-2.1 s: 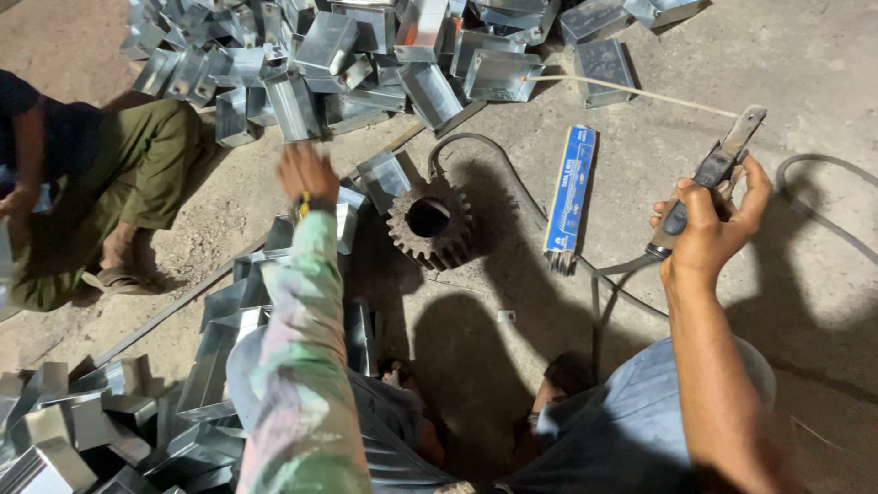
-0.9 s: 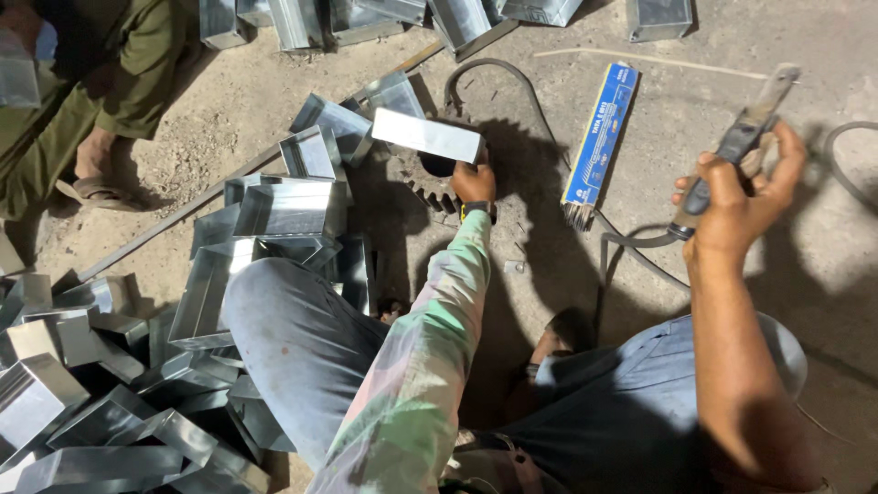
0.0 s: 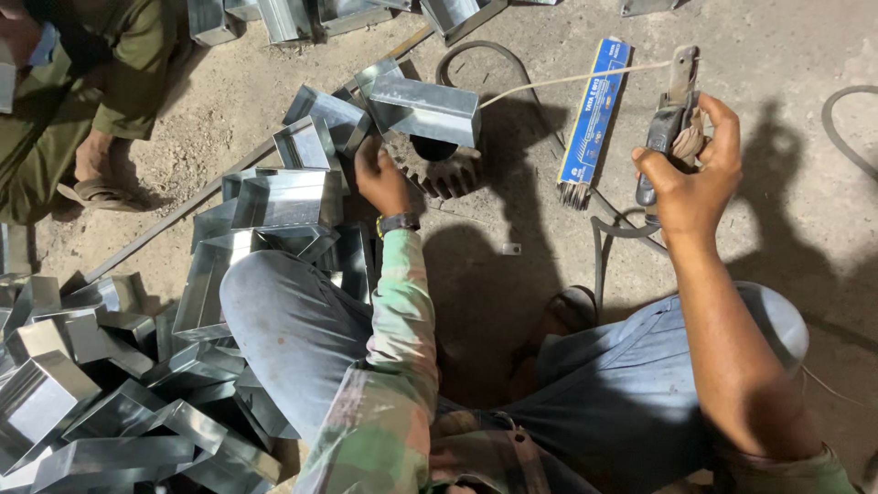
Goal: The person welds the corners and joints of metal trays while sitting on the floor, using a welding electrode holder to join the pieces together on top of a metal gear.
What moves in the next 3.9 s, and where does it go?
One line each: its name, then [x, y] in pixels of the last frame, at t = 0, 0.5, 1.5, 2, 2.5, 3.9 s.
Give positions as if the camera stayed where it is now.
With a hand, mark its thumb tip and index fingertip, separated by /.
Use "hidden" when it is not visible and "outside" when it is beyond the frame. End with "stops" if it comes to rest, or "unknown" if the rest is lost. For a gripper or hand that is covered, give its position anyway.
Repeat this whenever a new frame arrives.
galvanized metal tray: [424, 111] [428, 110] [433, 104] [433, 104] [433, 104] [438, 129]
left hand: [380, 153]/[369, 138] [414, 131]/[425, 101] [344, 128]/[344, 100] [342, 131]/[343, 100] [344, 133]/[348, 109] [426, 100]/[424, 94]

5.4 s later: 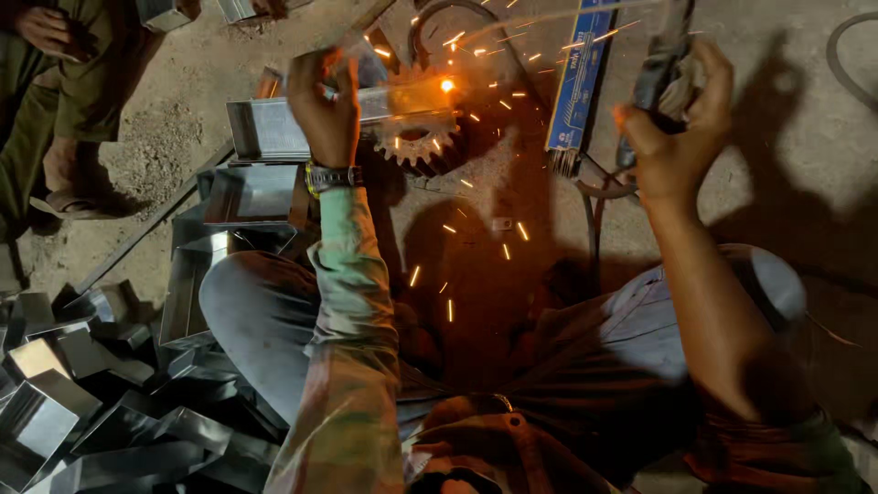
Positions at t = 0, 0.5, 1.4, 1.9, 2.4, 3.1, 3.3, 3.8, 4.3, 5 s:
welding electrode holder with rod: [656, 82] [668, 77] [643, 80] [631, 80] [626, 77] [625, 77] [620, 78] [649, 66] [646, 76] [618, 85]
galvanized metal tray: [405, 102] [407, 111] [390, 89] [387, 84] [387, 84] [387, 84] [387, 84] [384, 90] [386, 104] [390, 112]
left hand: [339, 62]/[338, 49] [405, 146]/[397, 128] [373, 79]/[374, 78] [314, 125]/[314, 131] [309, 129]/[304, 131] [315, 129]/[310, 128] [314, 128]/[309, 132] [354, 101]/[363, 106] [373, 73]/[371, 67] [322, 89]/[321, 85]
right hand: [628, 106]/[684, 51] [647, 105]/[698, 45] [618, 108]/[667, 53] [611, 108]/[657, 51] [607, 108]/[650, 49] [599, 109]/[646, 48] [596, 108]/[649, 45] [621, 96]/[674, 40] [622, 101]/[675, 46] [594, 109]/[645, 55]

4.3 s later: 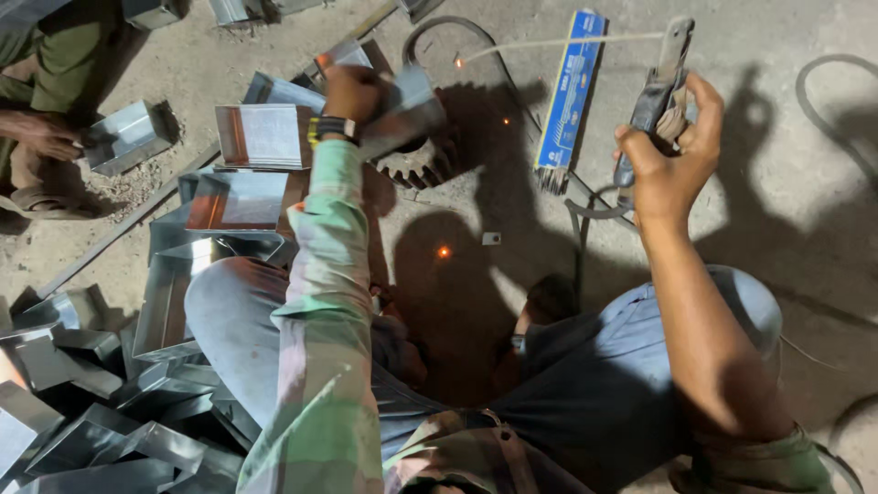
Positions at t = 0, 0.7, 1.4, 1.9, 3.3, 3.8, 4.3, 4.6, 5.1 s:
welding electrode holder with rod: [653, 106] [626, 112] [625, 113] [639, 107] [772, 86] [744, 85] [701, 95] [675, 99] [650, 102]
galvanized metal tray: hidden hidden hidden hidden hidden [281, 143] [389, 99] [408, 98] [407, 96]
left hand: [379, 78]/[377, 72] [333, 91]/[331, 88] [320, 88]/[320, 88] [334, 81]/[332, 79] [325, 51]/[292, 10] [325, 139]/[315, 140] [447, 121]/[442, 122] [472, 125]/[453, 107] [344, 155]/[320, 134]
right hand: [628, 127]/[682, 80] [601, 133]/[653, 86] [599, 140]/[650, 83] [609, 134]/[666, 80] [748, 99]/[809, 65] [722, 110]/[774, 66] [680, 115]/[731, 70] [653, 122]/[701, 71] [628, 127]/[671, 78]

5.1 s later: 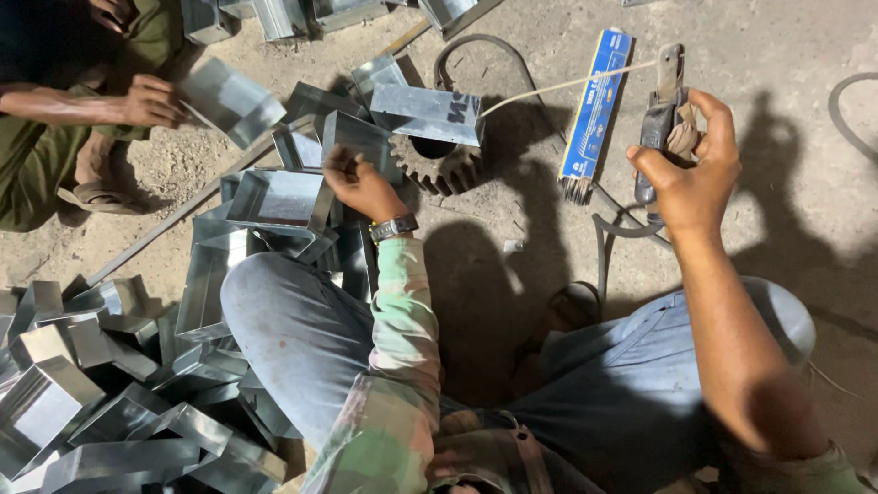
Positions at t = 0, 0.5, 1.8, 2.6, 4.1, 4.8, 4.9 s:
welding electrode holder with rod: [660, 123] [656, 123] [665, 172] [657, 127] [685, 125] [708, 125] [696, 131]
galvanized metal tray: [427, 114] [427, 114] [431, 115] [430, 110] [430, 110] [433, 106] [438, 131]
left hand: [363, 165]/[341, 145] [343, 161]/[322, 149] [420, 157]/[428, 115] [366, 153]/[349, 114] [372, 142]/[360, 128] [418, 97]/[416, 88] [428, 106]/[429, 99]
right hand: [637, 147]/[681, 102] [635, 152]/[680, 99] [668, 136]/[664, 139] [635, 154]/[686, 100] [650, 149]/[713, 102] [683, 151]/[738, 104] [676, 151]/[728, 105]

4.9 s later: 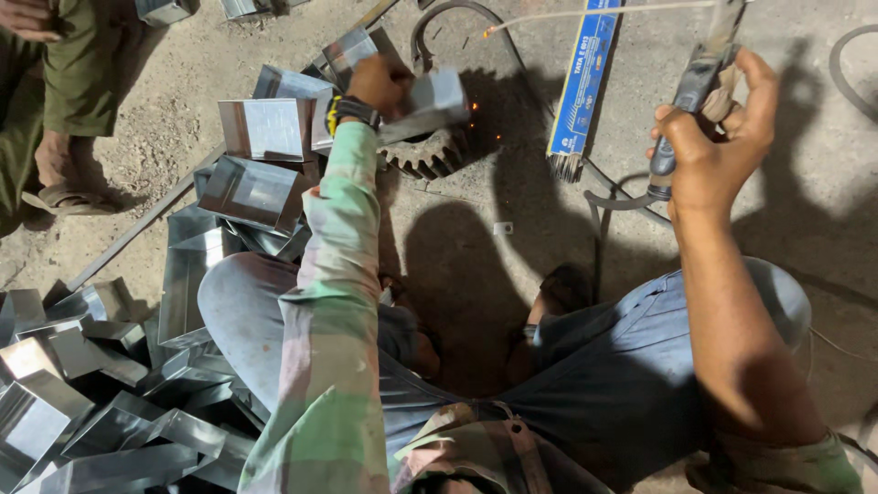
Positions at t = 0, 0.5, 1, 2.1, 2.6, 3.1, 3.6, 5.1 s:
welding electrode holder with rod: [691, 91] [654, 99] [644, 99] [679, 92] [679, 86] [656, 96] [639, 101] [630, 94]
galvanized metal tray: [418, 107] [415, 107] [414, 104] [414, 104] [406, 128] [406, 135] [400, 88] [401, 81]
left hand: [405, 80]/[406, 72] [384, 69]/[383, 67] [324, 58]/[325, 58] [408, 85]/[387, 53] [434, 158]/[427, 149] [386, 103]/[385, 105] [371, 87]/[378, 100] [322, 123]/[315, 121]
right hand: [670, 114]/[726, 58] [629, 131]/[680, 76] [629, 137]/[670, 74] [652, 110]/[716, 58] [651, 116]/[709, 61] [631, 120]/[685, 65] [618, 127]/[667, 74] [607, 125]/[654, 67]

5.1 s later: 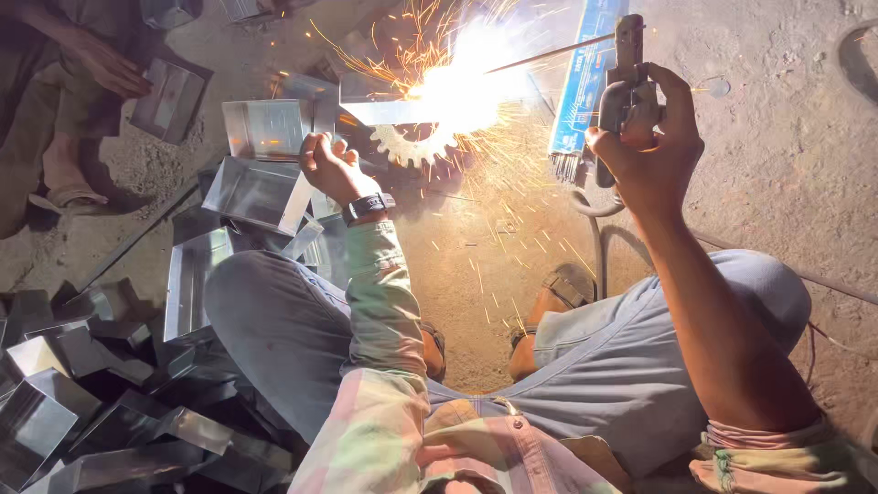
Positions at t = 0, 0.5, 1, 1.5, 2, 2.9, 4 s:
welding electrode holder with rod: [619, 102] [631, 89] [617, 96] [613, 105] [607, 99] [609, 102] [615, 98]
left hand: [321, 137]/[314, 136] [318, 141]/[312, 140] [436, 153]/[437, 144] [594, 215]/[596, 187] [590, 214]/[598, 184] [595, 218]/[602, 187] [600, 221]/[606, 187]
right hand: [597, 132]/[640, 75] [604, 121]/[663, 61] [596, 125]/[649, 67] [589, 130]/[642, 75] stops

